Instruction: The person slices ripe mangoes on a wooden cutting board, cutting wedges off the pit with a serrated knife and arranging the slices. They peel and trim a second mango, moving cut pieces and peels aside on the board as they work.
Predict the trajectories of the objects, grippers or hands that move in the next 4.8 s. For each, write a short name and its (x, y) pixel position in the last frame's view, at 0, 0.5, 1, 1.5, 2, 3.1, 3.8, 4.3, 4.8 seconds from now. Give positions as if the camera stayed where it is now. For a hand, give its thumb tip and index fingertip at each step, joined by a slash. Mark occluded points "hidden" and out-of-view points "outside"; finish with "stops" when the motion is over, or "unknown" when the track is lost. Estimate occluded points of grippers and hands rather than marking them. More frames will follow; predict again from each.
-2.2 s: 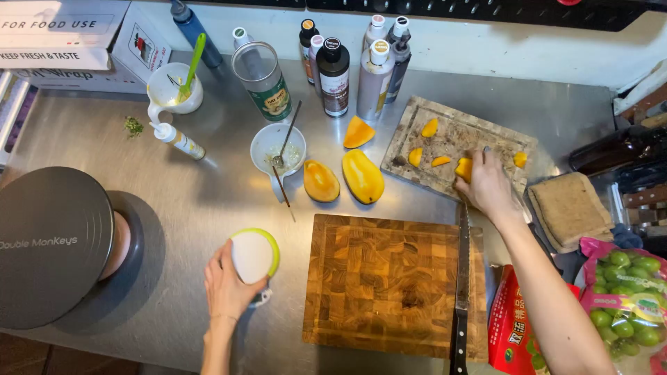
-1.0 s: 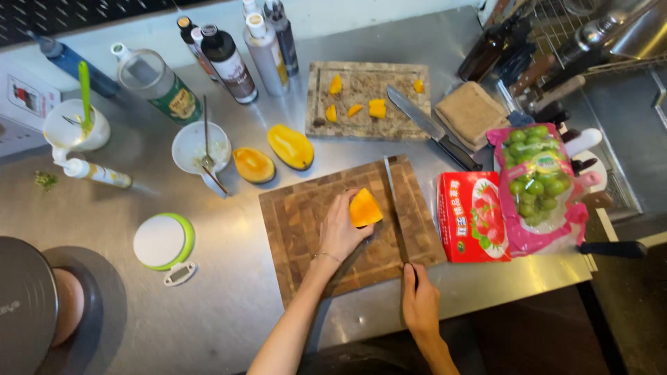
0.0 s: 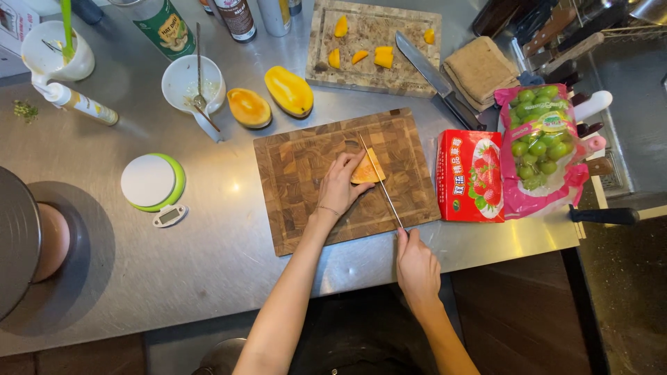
long serrated knife: (384, 190) (374, 173) (381, 190) (373, 197) (372, 194) (370, 204) (375, 213) (365, 209) (362, 206)
triangular mango piece: (368, 169) (367, 170) (360, 176) (355, 176) (354, 176) (354, 179) (354, 179) (356, 177) (363, 181)
left hand: (372, 187)/(363, 150) (373, 188)/(361, 151) (365, 196)/(354, 160) (357, 191)/(352, 161) (356, 192)/(351, 160) (354, 194)/(348, 169) (352, 193)/(344, 174) (349, 192)/(345, 176) (339, 179)/(334, 167)
right hand: (400, 232)/(409, 243) (388, 208)/(398, 220) (397, 240)/(405, 250) (387, 241)/(399, 254) (385, 236)/(397, 248) (383, 247)/(395, 260) (391, 261)/(402, 269) (379, 252)/(392, 266) (380, 249)/(391, 257)

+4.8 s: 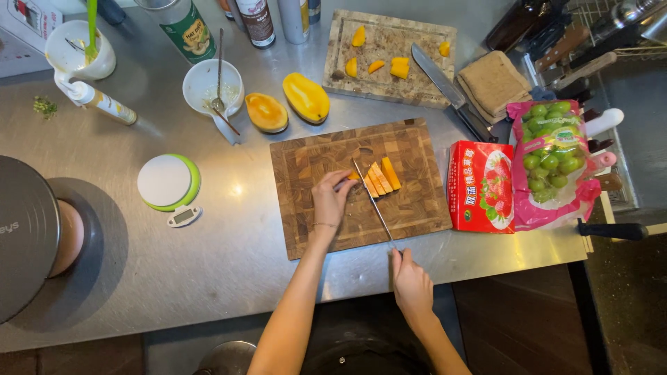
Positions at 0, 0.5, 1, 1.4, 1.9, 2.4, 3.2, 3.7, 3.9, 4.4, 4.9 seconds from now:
long serrated knife: (376, 209) (440, 190) (355, 210) (355, 204) (360, 193) (347, 207) (357, 191) (423, 131) (423, 135) (460, 186) (355, 196)
mango slice: (391, 173) (396, 175) (398, 181) (394, 187) (400, 194) (395, 216) (391, 242) (324, 182) (321, 179) (311, 169) (311, 169)
mango slice: hidden hidden hidden hidden hidden hidden hidden hidden hidden (401, 165) (394, 178)
small mango tip: (353, 176) (338, 170) stops
mango peel strips: hidden hidden hidden hidden hidden (411, 239) (409, 234) (429, 173) (421, 159) (415, 148) (415, 148)
left hand: (356, 182)/(352, 170) (404, 192)/(392, 153) (377, 153)/(390, 156) (369, 163)/(377, 168) (368, 162)/(383, 177) (342, 153)/(388, 189) (376, 211)/(408, 196) (326, 186)/(321, 169) (346, 171)/(329, 150) (422, 181)/(400, 149) (373, 158)/(384, 157)
right hand: (394, 252)/(404, 261) (436, 227)/(428, 210) (410, 243)/(417, 209) (412, 239)/(411, 207) (424, 236)/(425, 204) (428, 249)/(422, 211) (431, 238)/(423, 203) (449, 184)/(447, 165) (443, 180)/(439, 162) (472, 211)/(474, 190) (412, 229)/(410, 198)

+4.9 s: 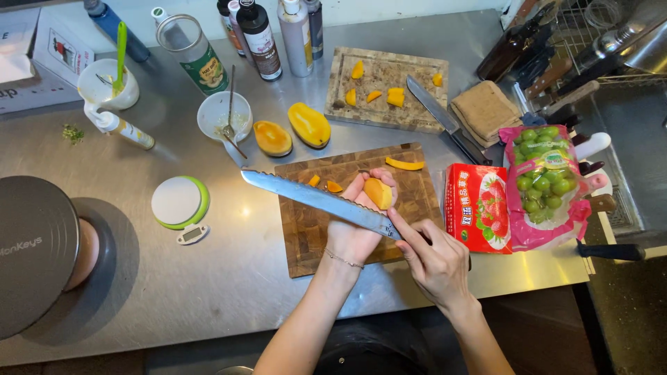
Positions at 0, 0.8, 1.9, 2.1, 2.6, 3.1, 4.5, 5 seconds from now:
long serrated knife: (344, 209) (353, 206) (357, 196) (390, 175) (426, 167) (362, 220) (353, 220) (368, 198)
mango slice: (378, 193) (380, 213) (380, 237) (341, 215) (311, 186) stops
mango slice: hidden hidden hidden (368, 203) (373, 199) (386, 197) (389, 210) (394, 241)
left hand: (361, 175)/(371, 174) (346, 164)/(382, 195) (384, 222)/(402, 209) (358, 206)/(359, 192) (386, 214)/(367, 183) (371, 175)/(380, 175) (343, 167)/(391, 211) (348, 179)/(412, 209)
right hand: (397, 240)/(393, 211) (413, 240)/(409, 208) (415, 237)/(409, 207) (426, 219)/(418, 196) (436, 214)/(447, 191) (413, 249)/(418, 217) (421, 253)/(413, 218) (430, 243)/(422, 212)

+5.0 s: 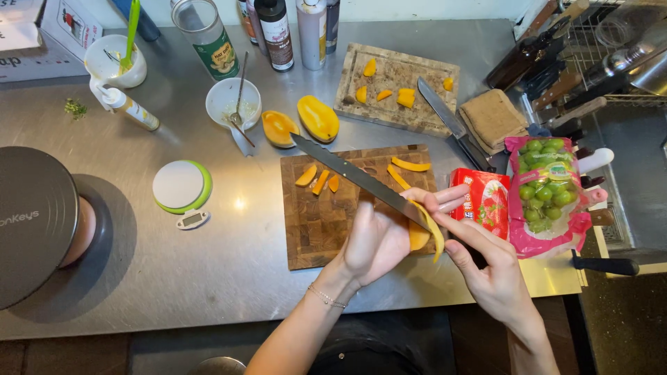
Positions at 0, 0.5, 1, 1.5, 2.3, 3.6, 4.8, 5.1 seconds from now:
long serrated knife: (384, 194) (380, 202) (420, 186) (425, 178) (357, 218) (360, 224) (373, 213) (371, 222)
mango slice: (418, 236) (416, 241) (362, 212) (323, 191) stops
small mango slice: hidden (375, 205) (375, 205) (385, 195) (394, 211) (414, 229) (414, 259) (404, 264)
left hand: (367, 172)/(432, 207) (411, 235)/(419, 217) (340, 193)/(336, 177) (395, 210)/(381, 188) (377, 193)/(405, 187) (402, 221)/(413, 206) (412, 260)/(430, 217) (401, 264)/(412, 220)
right hand: (444, 243)/(438, 212) (441, 250)/(434, 231) (436, 196)/(426, 211) (447, 224)/(435, 209) (404, 248)/(400, 218) (431, 260)/(436, 226) (438, 268)/(430, 233) (431, 269)/(420, 246)

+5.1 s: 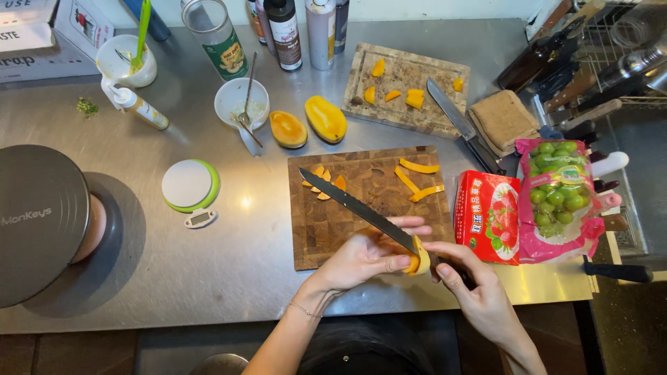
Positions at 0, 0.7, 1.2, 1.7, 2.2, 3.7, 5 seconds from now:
long serrated knife: (377, 221) (429, 170) (446, 198) (389, 189) (325, 204) (348, 199) (493, 213)
small mango tip: (340, 182) hidden hidden (361, 199) (358, 212) (313, 222) hidden
left hand: (408, 263)/(420, 220) (351, 189)/(342, 172) (342, 186)/(342, 173) (351, 177)/(373, 188) (320, 184)/(365, 201) (304, 212)/(310, 203) (415, 199)/(423, 169)
right hand: (439, 269)/(427, 246) (441, 220)/(446, 195) (448, 238)/(457, 214) (407, 245)/(411, 215) (375, 256)/(368, 221) (363, 216)/(363, 200) (494, 257)/(491, 243)

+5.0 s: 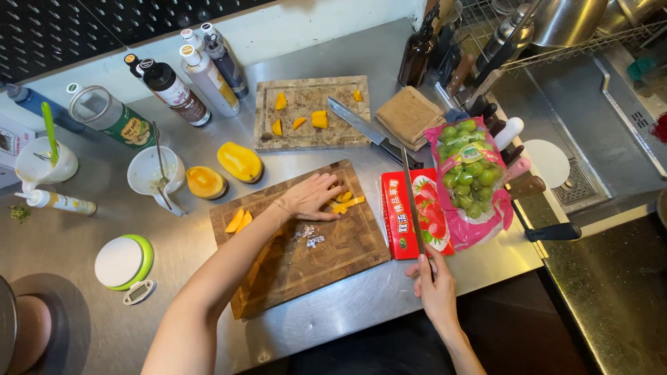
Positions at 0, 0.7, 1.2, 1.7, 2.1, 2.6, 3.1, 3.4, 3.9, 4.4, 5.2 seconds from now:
long serrated knife: (414, 214) (423, 236) (433, 282) outside outside outside outside (526, 329) (441, 289) (361, 296) (357, 309)
mango half: (205, 182) (205, 182) (205, 182) (205, 182) (205, 182) (205, 182) (205, 182) (205, 182) (297, 205) (334, 285) (348, 292)
mango peel strips: (345, 201) (341, 201) (332, 186) (444, 312) outside outside hidden hidden hidden hidden hidden
left hand: (339, 219)/(342, 187) (332, 208)/(338, 192) (325, 192)/(324, 179) (452, 302)/(447, 312) outside outside outside/(544, 368) (395, 270)/(392, 261) (315, 204)/(277, 195) (309, 266)/(336, 249) (322, 273)/(325, 244)
right hand: (422, 258)/(421, 243) (417, 289)/(421, 274) (414, 329)/(420, 313) outside outside outside outside outside (453, 345)/(449, 341) (425, 322)/(417, 291) (425, 324)/(419, 280)

